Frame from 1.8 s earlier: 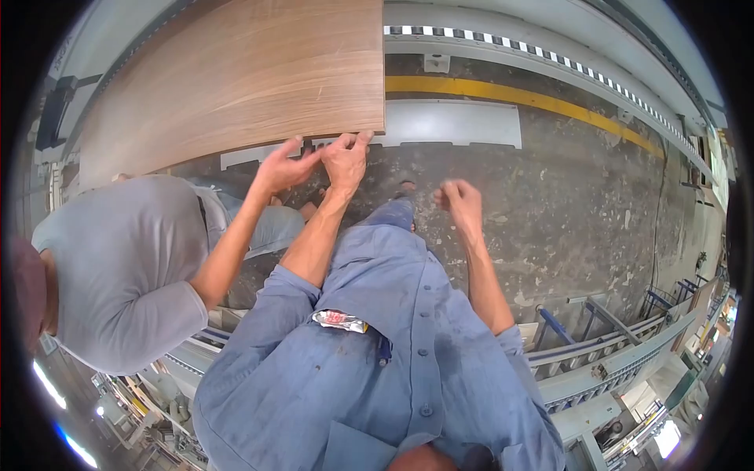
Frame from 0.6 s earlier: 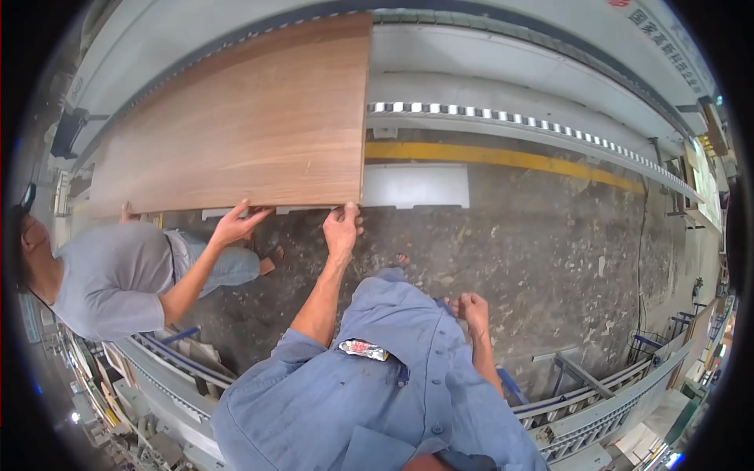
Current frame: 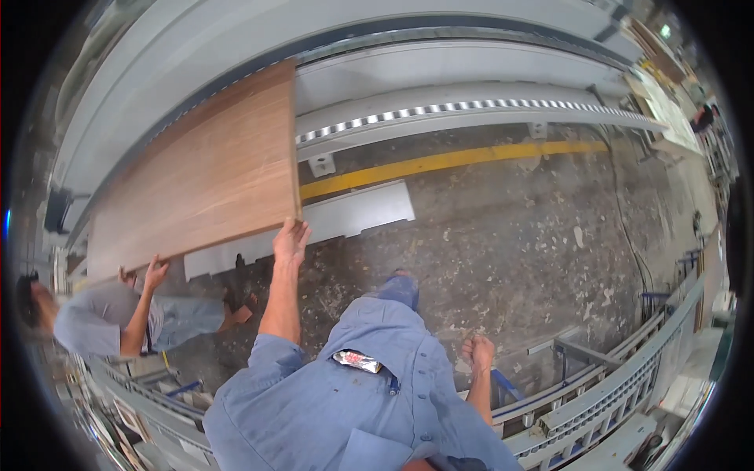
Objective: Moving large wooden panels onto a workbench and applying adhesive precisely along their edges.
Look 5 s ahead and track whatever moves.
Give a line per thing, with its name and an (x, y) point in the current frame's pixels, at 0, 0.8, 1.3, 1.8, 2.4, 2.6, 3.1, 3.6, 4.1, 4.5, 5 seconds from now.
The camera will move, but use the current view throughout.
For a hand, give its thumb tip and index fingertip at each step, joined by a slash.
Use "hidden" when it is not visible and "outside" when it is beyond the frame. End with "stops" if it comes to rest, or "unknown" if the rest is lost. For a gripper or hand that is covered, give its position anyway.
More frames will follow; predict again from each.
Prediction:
large brown wooden panel: (200, 183) (268, 134) (371, 70) (426, 54) (455, 34) (440, 47) (435, 52) (470, 75) (514, 78) (544, 78) (573, 91)
left hand: (291, 219)/(297, 220) (327, 210)/(333, 206) (436, 153)/(426, 154) (487, 132)/(471, 134) (506, 115)/(485, 115) (504, 124)/(480, 127) (503, 150)/(476, 153) (538, 161)/(525, 177) (570, 151)/(557, 168) (585, 148)/(572, 165) (598, 148)/(588, 159)
right hand: (473, 337)/(471, 339) (546, 305)/(541, 309) (581, 256)/(580, 260) (609, 232)/(607, 235) (617, 206)/(618, 207) (609, 189)/(608, 194) (607, 173)/(607, 177) (620, 157)/(622, 159) (624, 161)/(624, 162) (664, 102)/(661, 101) unknown

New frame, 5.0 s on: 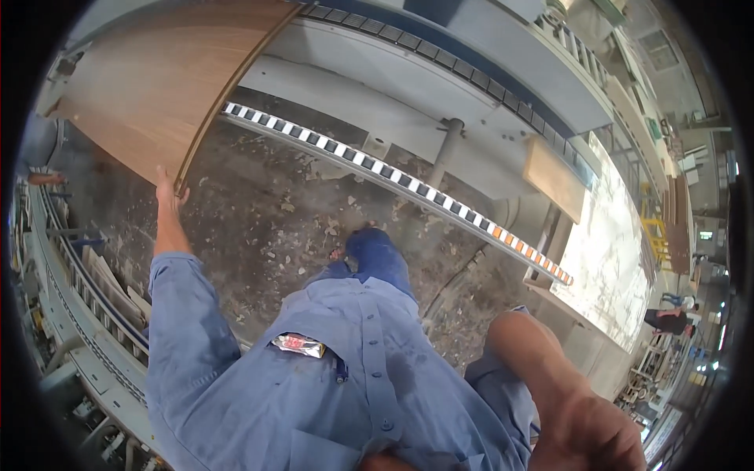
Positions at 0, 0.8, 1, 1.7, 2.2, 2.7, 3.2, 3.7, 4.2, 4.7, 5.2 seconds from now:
large brown wooden panel: (153, 88) (188, 77) (206, 69) (266, 77) (291, 97) (336, 119) (383, 175) (428, 191) (488, 189) (501, 186) (494, 191)
left hand: (160, 163)/(174, 172) (193, 187)/(205, 193) (204, 194)/(218, 201) (251, 218)/(261, 224) (299, 241)/(309, 245) (351, 261)/(349, 258) (389, 294)/(385, 279) (427, 308)/(419, 295) (470, 321)/(466, 310) (494, 334)/(485, 324) (506, 343)/(497, 338)

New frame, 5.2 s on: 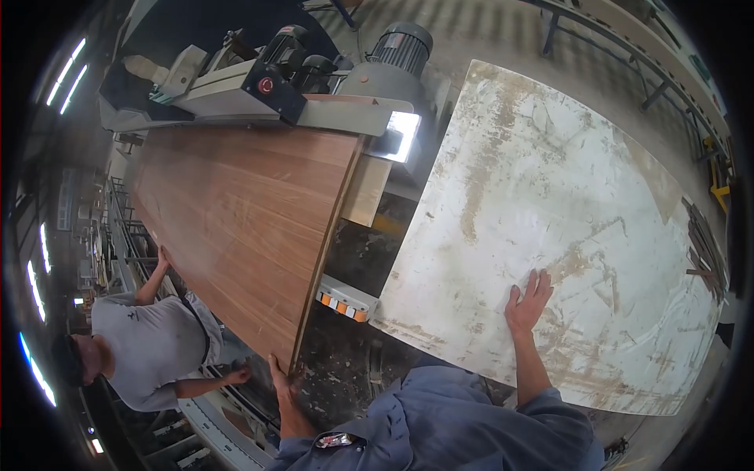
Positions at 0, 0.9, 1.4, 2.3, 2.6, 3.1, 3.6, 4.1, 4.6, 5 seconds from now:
large brown wooden panel: (236, 218) (293, 201) (326, 212) (381, 316) (414, 341) (500, 341) (537, 352) (569, 387) (601, 406) (621, 409)
left hand: (269, 356)/(287, 353) (316, 387)/(329, 378) (354, 406)/(363, 398) (430, 426)/(430, 411) (450, 430)/(451, 416) (484, 439)/(477, 424) (510, 448)/(502, 434) (544, 450)/(537, 436) (569, 448)/(558, 437) (587, 447)/(578, 438)
right hand: (519, 289)/(536, 272) (442, 106)/(447, 112) (446, 109)/(458, 112) (598, 370)/(596, 375) (609, 383)/(607, 387) (597, 405)/(604, 389) (649, 379)/(658, 366) (656, 377)/(664, 365) (657, 392)/(666, 378) unknown

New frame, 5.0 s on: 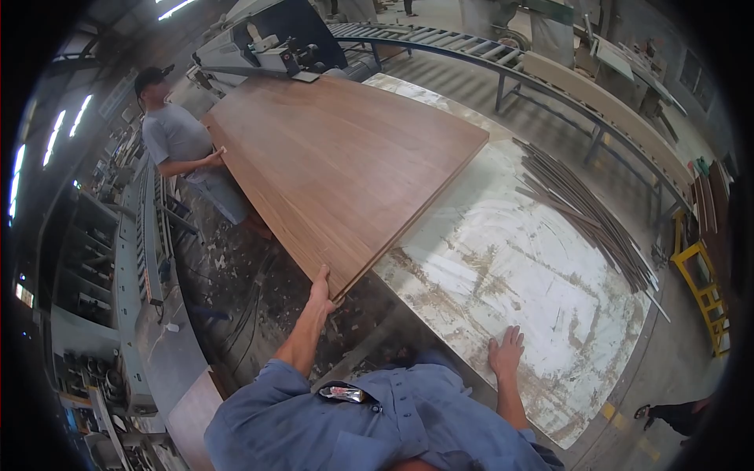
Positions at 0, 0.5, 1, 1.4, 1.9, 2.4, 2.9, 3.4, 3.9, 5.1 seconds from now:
large brown wooden panel: (330, 153) (369, 178) (408, 185) (414, 210) (477, 248) (482, 266) (549, 266) (544, 270) (548, 289) (562, 339)
left hand: (328, 265)/(333, 273) (344, 290)/(351, 296) (371, 317)/(376, 319) (392, 340)/(394, 339) (428, 366)/(427, 365) (459, 393)/(457, 388) (493, 419)/(480, 413) (515, 446)/(500, 443) outside/(506, 470) outside

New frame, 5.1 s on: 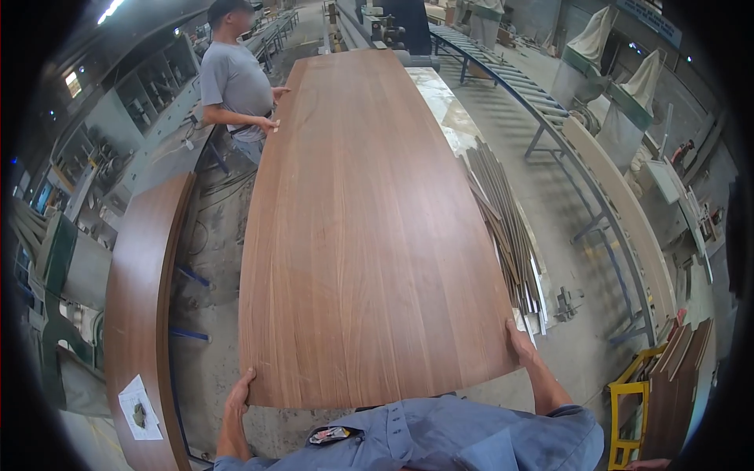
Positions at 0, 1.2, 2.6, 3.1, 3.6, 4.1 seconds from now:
large brown wooden panel: (359, 206) (391, 223) (350, 267) (357, 272) (357, 375) (296, 452)
left hand: (252, 369)/(255, 373) (274, 347)/(280, 350) (261, 386)/(264, 386) (252, 431)/(255, 429) outside outside

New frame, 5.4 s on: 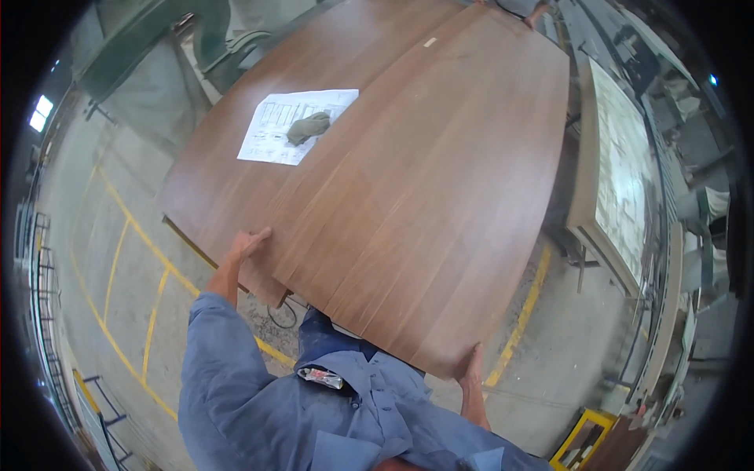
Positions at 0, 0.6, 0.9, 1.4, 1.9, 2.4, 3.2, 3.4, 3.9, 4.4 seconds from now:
large brown wooden panel: (436, 177) (406, 168) (410, 172) (410, 161) (397, 168) (371, 186) (334, 167) (324, 163) (278, 157) (274, 152)
paper drawings with green rag: (295, 125) (295, 125) (295, 125) (291, 123) (254, 128) (210, 171) (150, 261) (150, 285) (157, 308) (138, 284)
left hand: (272, 231)/(261, 242) (255, 229)/(244, 241) (258, 205)/(249, 210) (310, 128)/(309, 100) (240, 129)/(207, 136) (194, 195)/(180, 213) (151, 291)/(155, 297) (150, 315)/(155, 320) (142, 330)/(144, 330) (127, 298)/(128, 301)
right hand: (482, 345)/(470, 340) (463, 340)/(451, 337) (460, 340)/(448, 339) (458, 345)/(447, 343) (458, 343)/(448, 339) (449, 338)/(441, 334) unknown

